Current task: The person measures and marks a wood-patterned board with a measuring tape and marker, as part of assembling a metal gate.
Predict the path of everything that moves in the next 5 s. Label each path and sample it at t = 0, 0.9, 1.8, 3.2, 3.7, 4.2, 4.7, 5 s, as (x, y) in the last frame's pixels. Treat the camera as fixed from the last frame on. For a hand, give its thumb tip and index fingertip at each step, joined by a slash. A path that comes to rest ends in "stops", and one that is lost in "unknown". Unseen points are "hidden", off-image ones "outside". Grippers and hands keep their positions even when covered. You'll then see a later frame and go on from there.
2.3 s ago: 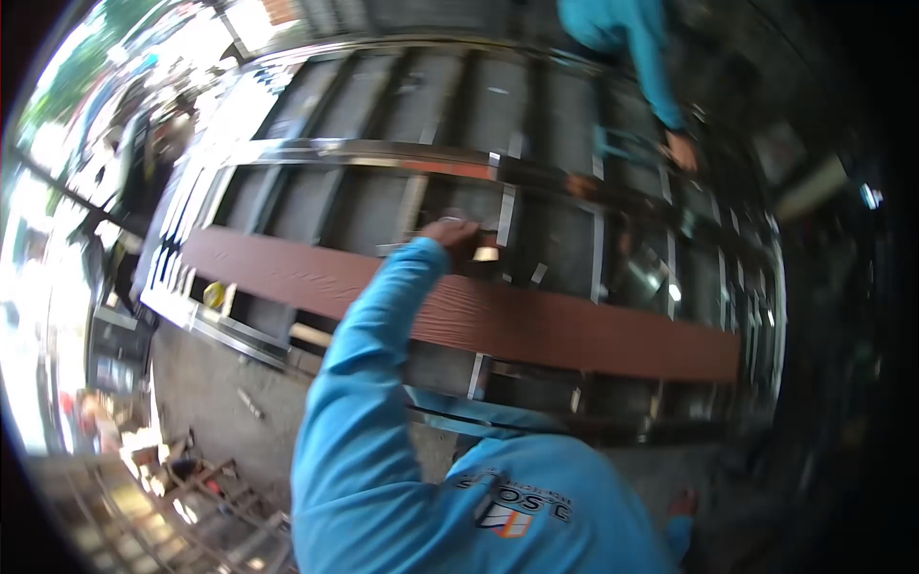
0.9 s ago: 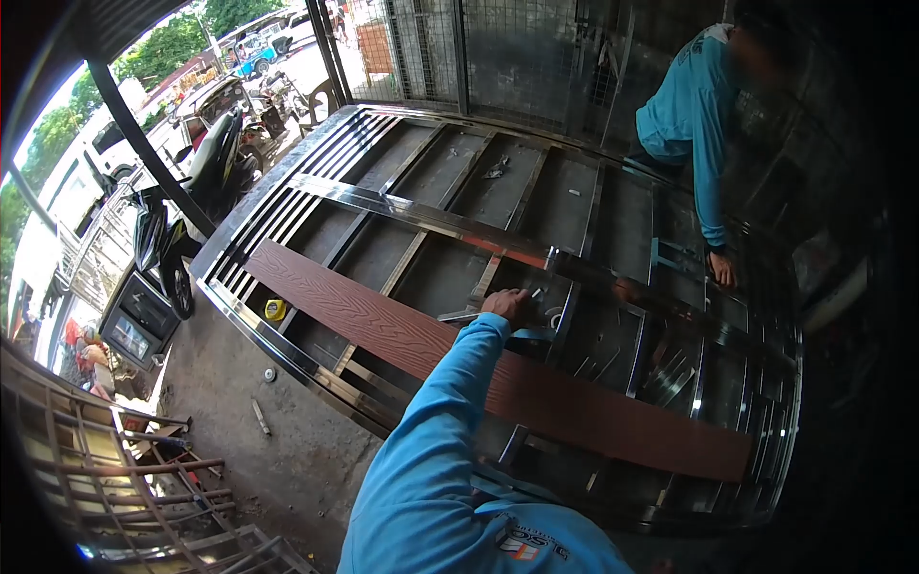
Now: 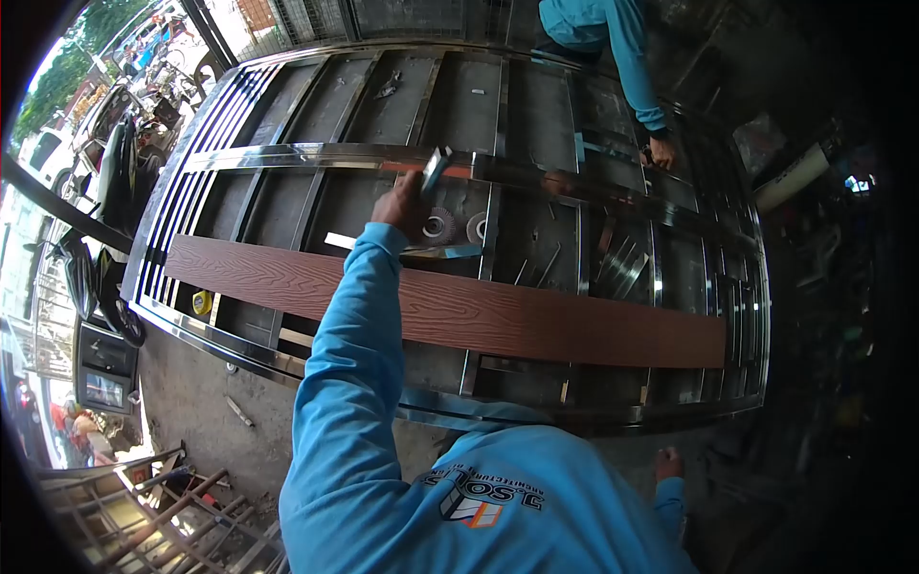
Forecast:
reddish-brown wood-patterned board: (438, 309) (438, 309) (438, 309) (467, 319) (472, 280) (531, 302) (530, 318) (606, 310)
short shiny metal tube piece: (434, 172) (444, 183) (665, 382) hidden hidden hidden hidden hidden
left hand: (430, 205)/(423, 186) (443, 219)/(435, 198) (664, 398)/(666, 376) (433, 329)/(428, 342) (443, 290)/(432, 303) (414, 278)/(401, 286) (422, 269)/(395, 273) (673, 276)/(673, 261)
right hand: (660, 452)/(662, 454) (648, 463)/(650, 464) (687, 453)/(686, 454) (711, 344)/(715, 345) (711, 312)/(715, 316) (715, 310)/(718, 312) (716, 304)/(719, 308) (719, 302)/(721, 307)

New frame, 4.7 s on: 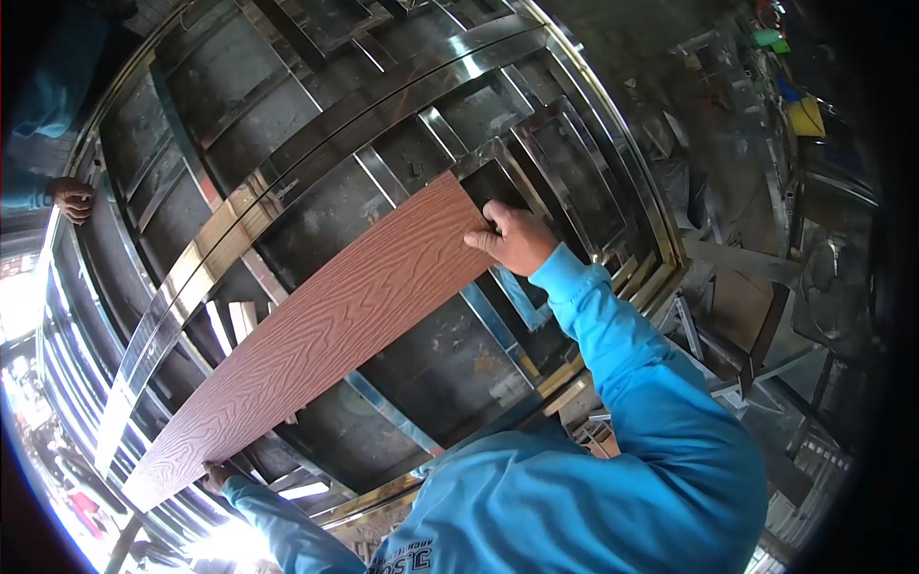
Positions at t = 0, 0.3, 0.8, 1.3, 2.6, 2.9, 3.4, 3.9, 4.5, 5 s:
reddish-brown wood-patterned board: (316, 337) (335, 316) (317, 329) (315, 330) (204, 333) stops
yellow tape measure: (189, 536) (189, 536) (189, 536) (189, 536) (189, 536) (189, 536) (221, 523) (276, 495) (403, 391) (487, 345)
left hand: (197, 463)/(195, 471) (323, 312)/(304, 291) (430, 207)/(422, 179) (427, 200)/(420, 181) (240, 543)/(232, 541) (203, 542)/(198, 542) (185, 518)/(179, 517) (241, 556)/(236, 544) (354, 437)/(356, 422) (500, 360)/(486, 320)
right hand: (467, 237)/(489, 222) (470, 234)/(491, 223) (471, 231)/(489, 226) (470, 229)/(482, 225) (483, 210)/(503, 194) (451, 319)/(467, 308) (348, 493)/(361, 490) outside/(229, 559) (405, 490)/(411, 437) (538, 358)/(514, 304)

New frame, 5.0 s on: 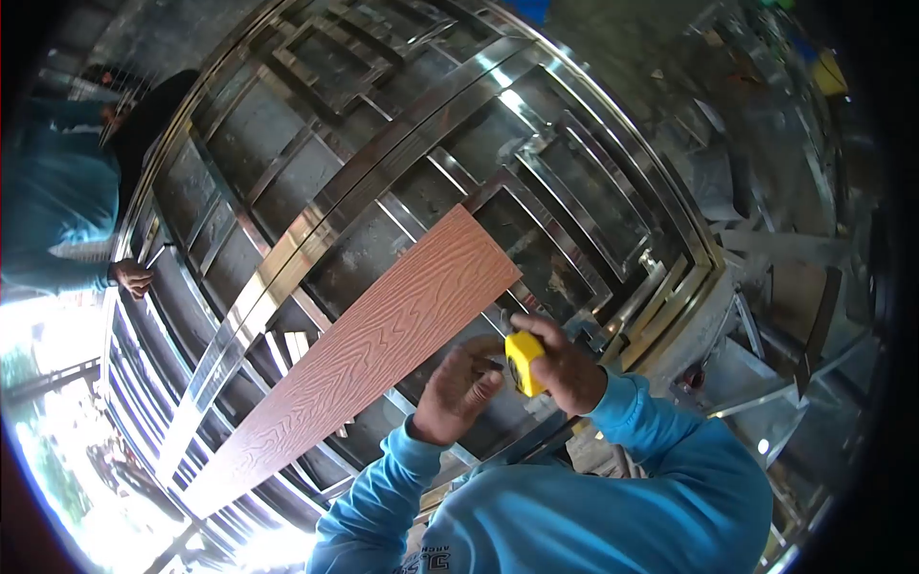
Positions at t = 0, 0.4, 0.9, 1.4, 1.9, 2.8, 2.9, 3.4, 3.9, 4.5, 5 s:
reddish-brown wood-patterned board: (352, 359) (352, 359) (352, 359) (358, 387) (354, 397) (354, 395) (354, 394) (352, 393) (267, 376) stops
yellow tape measure: (524, 362) (519, 391) (562, 412) (563, 353) (544, 351) (522, 360) (524, 358) (537, 340) (553, 302) (555, 524) (508, 514)
left hand: (503, 379)/(494, 342) (482, 404)/(478, 390) (421, 343)/(418, 340) (447, 233)/(437, 213) (448, 230)/(439, 209) (448, 234)/(438, 217) (446, 234)/(438, 217) (446, 236)/(437, 215) (452, 234)/(442, 210) (535, 521)/(540, 473) (532, 547)/(536, 537)
right hand: (533, 377)/(517, 327) (511, 402)/(501, 353) (521, 385)/(527, 383) (531, 283)/(540, 292) (504, 265)/(516, 270) (492, 261)/(509, 264) (492, 260)/(509, 264) (504, 249)/(517, 253) (539, 267)/(543, 272) (556, 527)/(551, 512) (557, 562)/(555, 555)

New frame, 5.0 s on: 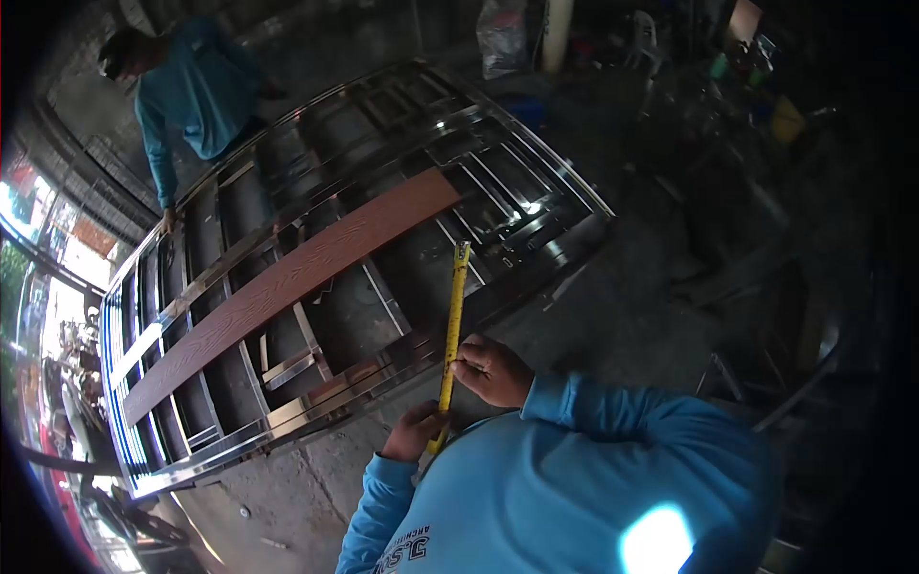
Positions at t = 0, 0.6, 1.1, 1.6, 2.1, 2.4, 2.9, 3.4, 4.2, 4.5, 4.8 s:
yellow tape measure: (435, 448) (631, 331) (497, 343) (444, 325) (456, 277) (462, 240) (477, 225) (463, 210) (468, 230) (478, 228) (405, 291)
left hand: (443, 414)/(451, 413) (627, 304)/(624, 304) (479, 313)/(478, 307) (423, 284)/(426, 290) (427, 213)/(426, 224) (427, 191)/(425, 198) (416, 163)/(408, 154) (428, 168)/(419, 152) (428, 172)/(416, 163) (417, 213)/(406, 198) (355, 385)/(339, 372)
right hand: (457, 368)/(457, 361) (634, 302)/(622, 299) (497, 316)/(489, 314) (435, 299)/(429, 299) (446, 249)/(447, 271) (443, 224)/(450, 249) (470, 211)/(474, 214) (463, 201)/(467, 201) (463, 208)/(468, 213) (467, 201)/(474, 207) (388, 257)/(400, 263)

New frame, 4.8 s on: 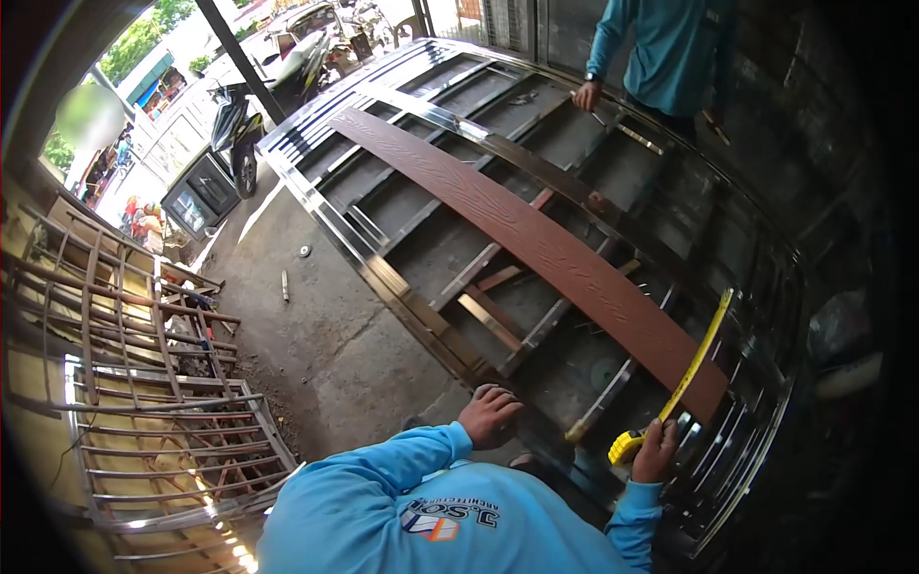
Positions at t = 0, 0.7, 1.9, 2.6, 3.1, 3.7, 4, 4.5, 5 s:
reddish-brown wood-patterned board: (531, 237) (531, 237) (531, 237) (373, 136) stops
yellow tape measure: (626, 448) (323, 286) (317, 146) (324, 134) stops
left hand: (516, 422)/(526, 406) (278, 312)/(275, 301) (328, 132)/(336, 117) (327, 133)/(338, 116) (332, 134)/(344, 113) (325, 132)/(351, 110) stops
right hand: (657, 421)/(652, 431) (328, 252)/(335, 257) (332, 140)/(332, 145) (334, 133)/(334, 136) stops

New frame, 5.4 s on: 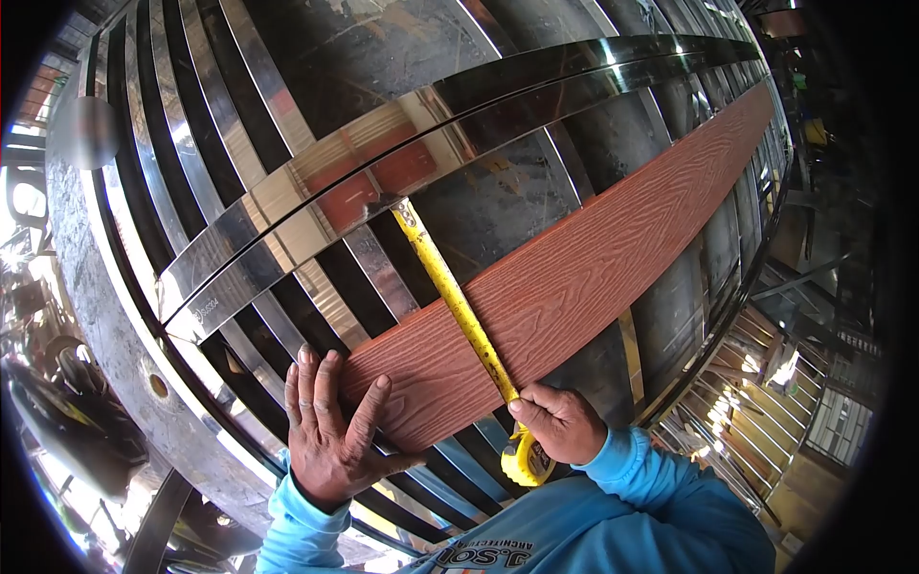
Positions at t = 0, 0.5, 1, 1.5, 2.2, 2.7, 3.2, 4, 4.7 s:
reddish-brown wood-patterned board: (582, 267) (577, 268) (580, 64) stops
yellow tape measure: (526, 459) (527, 458) (530, 459) (719, 450) (776, 358) (808, 247) (799, 152) (789, 131) (786, 128)
left hand: (411, 469)/(384, 377) (406, 467)/(382, 376) (431, 453)/(369, 376) (439, 454)/(404, 447) (782, 276)/(787, 263) (790, 175)/(790, 166) (768, 91)/(763, 83) (764, 86)/(762, 79) (766, 84)/(764, 75)
right hand: (515, 408)/(519, 415) (513, 406)/(521, 416) (516, 411)/(517, 413) (733, 432)/(719, 423) (783, 338)/(777, 338) (810, 231)/(804, 235) (796, 135)/(792, 140) (780, 119)/(780, 125) (776, 115)/(775, 119)

